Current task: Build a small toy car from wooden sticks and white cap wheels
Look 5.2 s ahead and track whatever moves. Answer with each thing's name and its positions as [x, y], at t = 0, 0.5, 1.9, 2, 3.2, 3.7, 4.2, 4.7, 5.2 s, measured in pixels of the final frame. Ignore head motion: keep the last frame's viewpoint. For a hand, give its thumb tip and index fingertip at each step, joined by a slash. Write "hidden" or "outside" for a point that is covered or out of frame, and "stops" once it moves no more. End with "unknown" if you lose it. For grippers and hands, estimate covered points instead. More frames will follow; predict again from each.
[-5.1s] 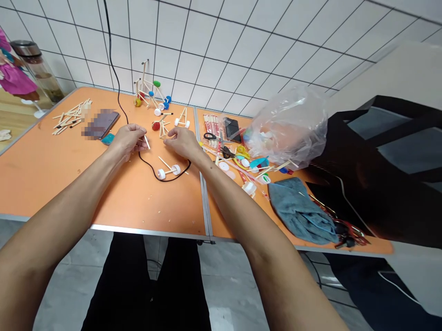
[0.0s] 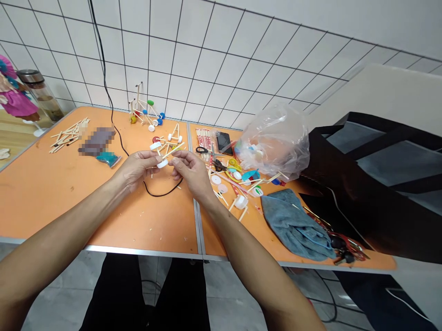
stick axle assembly with two white cap wheels: [161, 155] [160, 154] [167, 151] [167, 151] [171, 152] [168, 150] [162, 152] [138, 135] [132, 131]
left hand: [169, 157]/[159, 158] [171, 158]/[159, 157] [169, 149]/[161, 142] [170, 150]/[162, 143] [171, 153]/[165, 146] [167, 152]/[159, 138] [166, 155]/[159, 154] [142, 132]/[136, 136] [136, 127]/[128, 133]
right hand: [164, 157]/[171, 157] [153, 164]/[168, 159] [165, 160]/[166, 148] [165, 160]/[167, 149] [169, 157]/[170, 145] [167, 159]/[167, 147] [158, 159]/[166, 150] [156, 159]/[159, 152] [156, 173]/[155, 174]

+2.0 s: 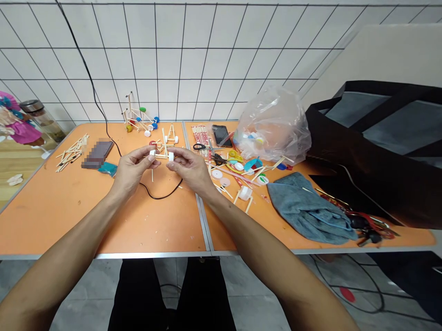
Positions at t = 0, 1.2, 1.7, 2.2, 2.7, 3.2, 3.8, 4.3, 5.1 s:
stick axle assembly with two white cap wheels: [162, 154] [165, 154] [163, 154] [159, 156] [134, 144] [127, 141] [145, 149] [140, 149] [140, 148]
short wooden stick: [152, 174] [152, 174] [152, 174] [152, 174] [152, 174] [150, 172] [157, 163] [159, 161] [160, 156]
left hand: [163, 153]/[156, 148] [164, 155]/[160, 150] [161, 156]/[153, 143] [163, 158]/[155, 158] [137, 140]/[132, 145] [131, 136]/[124, 143] [147, 148]/[142, 143] [142, 149]/[136, 144] [141, 149]/[136, 140]
right hand: [161, 163]/[162, 153] [165, 160]/[165, 149] [163, 162]/[163, 151] [154, 163]/[162, 154] [154, 163]/[156, 156] [158, 177]/[157, 179] [154, 168]/[162, 168] [159, 166]/[166, 169] [161, 161]/[164, 160]

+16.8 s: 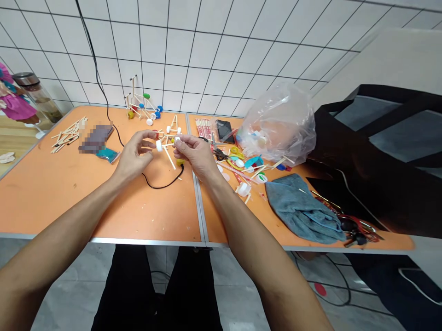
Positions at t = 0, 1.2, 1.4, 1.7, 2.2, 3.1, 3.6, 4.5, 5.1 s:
stick axle assembly with two white cap wheels: [168, 145] [151, 149] [151, 148] [151, 148] [151, 148] [156, 153] [157, 153] [156, 154] [151, 150]
left hand: [154, 154]/[156, 137] [156, 144]/[149, 145] [155, 142]/[147, 144] [154, 143]/[148, 144] [154, 144]/[148, 145] [161, 151]/[154, 150] [163, 150]/[156, 151] [158, 150]/[155, 150] [153, 144]/[148, 145]
right hand: [169, 140]/[172, 141] [162, 140]/[168, 149] [161, 145]/[168, 149] [162, 146]/[169, 150] [176, 143]/[176, 136] [169, 149]/[164, 153] [168, 150]/[163, 153] [166, 151]/[160, 154] [168, 139]/[171, 149]

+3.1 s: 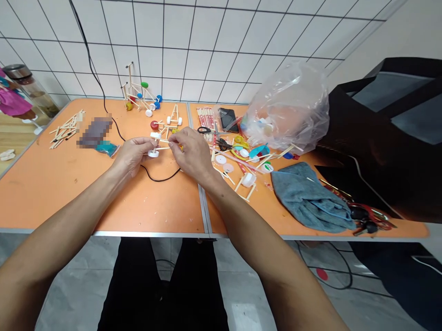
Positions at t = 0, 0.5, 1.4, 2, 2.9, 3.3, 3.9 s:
left hand: [161, 143]/[155, 143] [164, 142]/[157, 144] [159, 142]/[156, 143] [153, 136]/[148, 138] stops
right hand: [170, 141]/[165, 146] [170, 142]/[164, 146] [167, 143]/[161, 147] [169, 130]/[172, 141] [170, 139]/[171, 144] stops

